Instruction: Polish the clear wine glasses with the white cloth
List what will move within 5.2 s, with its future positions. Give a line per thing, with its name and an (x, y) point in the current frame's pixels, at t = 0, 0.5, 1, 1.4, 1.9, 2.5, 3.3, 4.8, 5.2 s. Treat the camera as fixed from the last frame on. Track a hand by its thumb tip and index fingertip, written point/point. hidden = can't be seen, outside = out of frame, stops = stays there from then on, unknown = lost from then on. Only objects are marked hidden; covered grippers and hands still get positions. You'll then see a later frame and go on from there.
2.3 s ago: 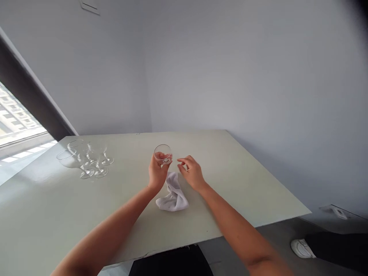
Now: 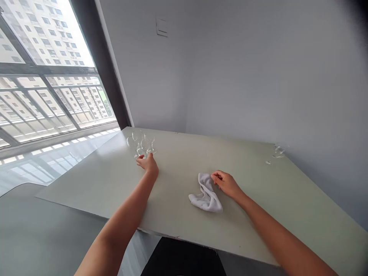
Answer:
white cloth: (206, 195) (205, 196) (225, 179) (231, 177) (215, 184) (210, 187) (208, 188) (213, 195) (219, 193)
clear wine glass: (141, 151) (144, 146) (157, 147) (201, 163) (201, 167) (202, 176) (205, 178) (211, 185) (213, 185)
left hand: (150, 154)/(143, 156) (153, 151)/(145, 149) (166, 151)/(166, 153) (203, 169)/(202, 172) (194, 170)/(195, 167) (196, 175)/(198, 173) (201, 177)/(204, 171) (207, 183)/(210, 179) (207, 182)/(214, 178)
right hand: (212, 176)/(212, 180) (208, 194)/(211, 196) (240, 169)/(236, 171) (247, 166)/(245, 169) (222, 175)/(214, 167) (213, 191)/(204, 178) (214, 191)/(207, 180) (217, 203)/(213, 195) (225, 189)/(219, 185)

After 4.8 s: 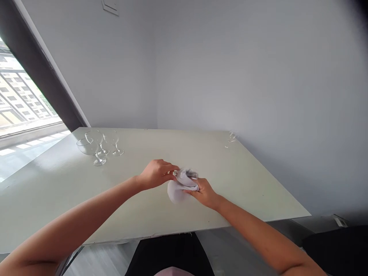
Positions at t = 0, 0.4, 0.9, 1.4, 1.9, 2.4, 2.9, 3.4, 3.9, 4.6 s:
white cloth: (182, 185) (187, 182) (186, 182) (185, 187) (203, 153) (178, 161) (185, 150) (183, 156) (180, 170) (188, 153)
clear wine glass: (182, 176) (184, 175) (184, 177) (180, 182) (175, 168) (177, 171) (182, 156) (189, 149) (177, 153) (165, 153)
left hand: (175, 175)/(178, 171) (175, 174)/(182, 169) (173, 175)/(183, 169) (175, 186)/(179, 182) (171, 174)/(171, 180) (174, 177)/(171, 182) (178, 163)/(176, 151) (184, 164)/(185, 149) (182, 153)/(181, 150) (170, 146)/(162, 147)
right hand: (185, 191)/(182, 185) (191, 177)/(187, 175) (192, 177)/(190, 179) (190, 193)/(180, 191) (210, 159)/(199, 154) (178, 173)/(173, 170) (195, 143)/(188, 145) (185, 155)/(183, 158) (182, 160)/(180, 164) (183, 161)/(185, 154)

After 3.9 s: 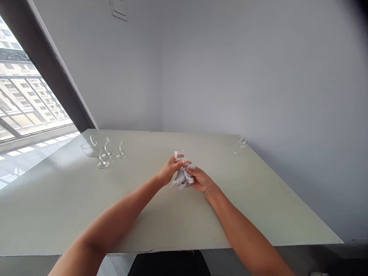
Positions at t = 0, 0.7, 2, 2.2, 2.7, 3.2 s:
white cloth: (183, 178) (192, 158) (191, 172) (194, 174) (184, 183) (178, 193)
clear wine glass: (180, 159) (168, 158) (174, 156) (175, 157) (170, 153) (172, 151)
left hand: (186, 160)/(185, 156) (173, 152)/(166, 152) (176, 149)/(178, 154) (177, 151)/(178, 153) (181, 155)/(170, 147) (180, 154)/(169, 143)
right hand: (186, 167)/(183, 171) (187, 167)/(189, 160) (190, 169)/(188, 167) (201, 158)/(192, 165) (188, 164)/(182, 168) (186, 164)/(185, 163)

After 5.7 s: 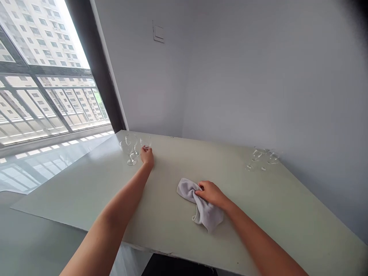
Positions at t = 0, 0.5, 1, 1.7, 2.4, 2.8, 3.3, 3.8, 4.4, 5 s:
white cloth: (201, 205) (221, 181) (205, 189) (199, 189) (198, 197) (198, 188) (197, 200) (200, 195) (199, 193) (199, 197)
clear wine glass: (145, 145) (196, 162) (201, 172) (203, 178) (207, 185) (205, 179) (203, 188) (211, 181) stops
left hand: (151, 149)/(147, 145) (190, 170)/(190, 167) (189, 174)/(190, 168) (193, 180)/(196, 174) (194, 188)/(193, 191) (188, 179)/(192, 173) (185, 190)/(184, 194) (192, 179)/(188, 179) (189, 178)/(192, 174) (190, 179)/(195, 175)
right hand: (197, 192)/(200, 193) (228, 169)/(228, 167) (207, 179)/(202, 171) (203, 189)/(200, 184) (204, 196)/(197, 188) (206, 183)/(200, 179) (199, 203)/(192, 196) (206, 191)/(200, 187) (206, 186)/(200, 183) (204, 189)/(199, 183)

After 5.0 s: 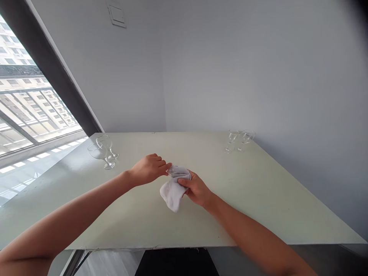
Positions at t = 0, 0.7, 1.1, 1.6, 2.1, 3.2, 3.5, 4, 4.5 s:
white cloth: (175, 189) (181, 180) (186, 164) (148, 159) (156, 162) (155, 171) (168, 167) (168, 155) (169, 151)
clear wine glass: (177, 171) (177, 174) (173, 168) (167, 170) (174, 168) (168, 157) (169, 158) (160, 155) (161, 154)
left hand: (166, 172)/(171, 167) (168, 179)/(172, 183) (166, 176)/(172, 178) (167, 180)/(163, 184) (166, 177)/(170, 174) (171, 161)/(173, 155) (175, 159)/(172, 157) (169, 153)/(166, 152) (168, 151)/(167, 154)
right hand: (179, 180)/(175, 175) (187, 176)/(176, 175) (195, 166)/(187, 160) (167, 180)/(162, 173) (173, 152)/(173, 160) (174, 163)/(169, 171) (173, 170)/(177, 175) (171, 176)/(165, 176) (182, 168)/(178, 164)

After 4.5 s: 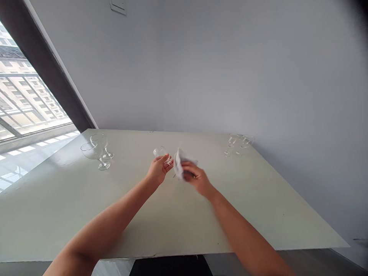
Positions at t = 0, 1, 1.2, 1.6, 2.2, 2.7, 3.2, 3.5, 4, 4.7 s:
white cloth: (182, 165) (177, 187) (184, 189) (190, 186) (190, 186) (190, 186) (190, 186) (187, 184) (172, 198) (192, 193)
clear wine glass: (163, 157) (162, 153) (162, 151) (177, 161) (220, 143) stops
left hand: (170, 154)/(168, 157) (176, 158)/(162, 148) (174, 158)/(162, 148) (186, 169)/(175, 152) (189, 184)/(193, 173) (188, 185)/(193, 173) (189, 184)/(193, 172) (181, 173)/(183, 165) (155, 164)/(154, 160) (106, 160)/(108, 159)
right hand: (185, 173)/(181, 169) (177, 173)/(174, 180) (181, 172)/(180, 176) (179, 172)/(178, 171) (214, 151)/(213, 153) (216, 149)/(216, 151) (215, 149)/(216, 152) (217, 150)/(218, 151) (186, 172)/(188, 172) (202, 165)/(201, 166)

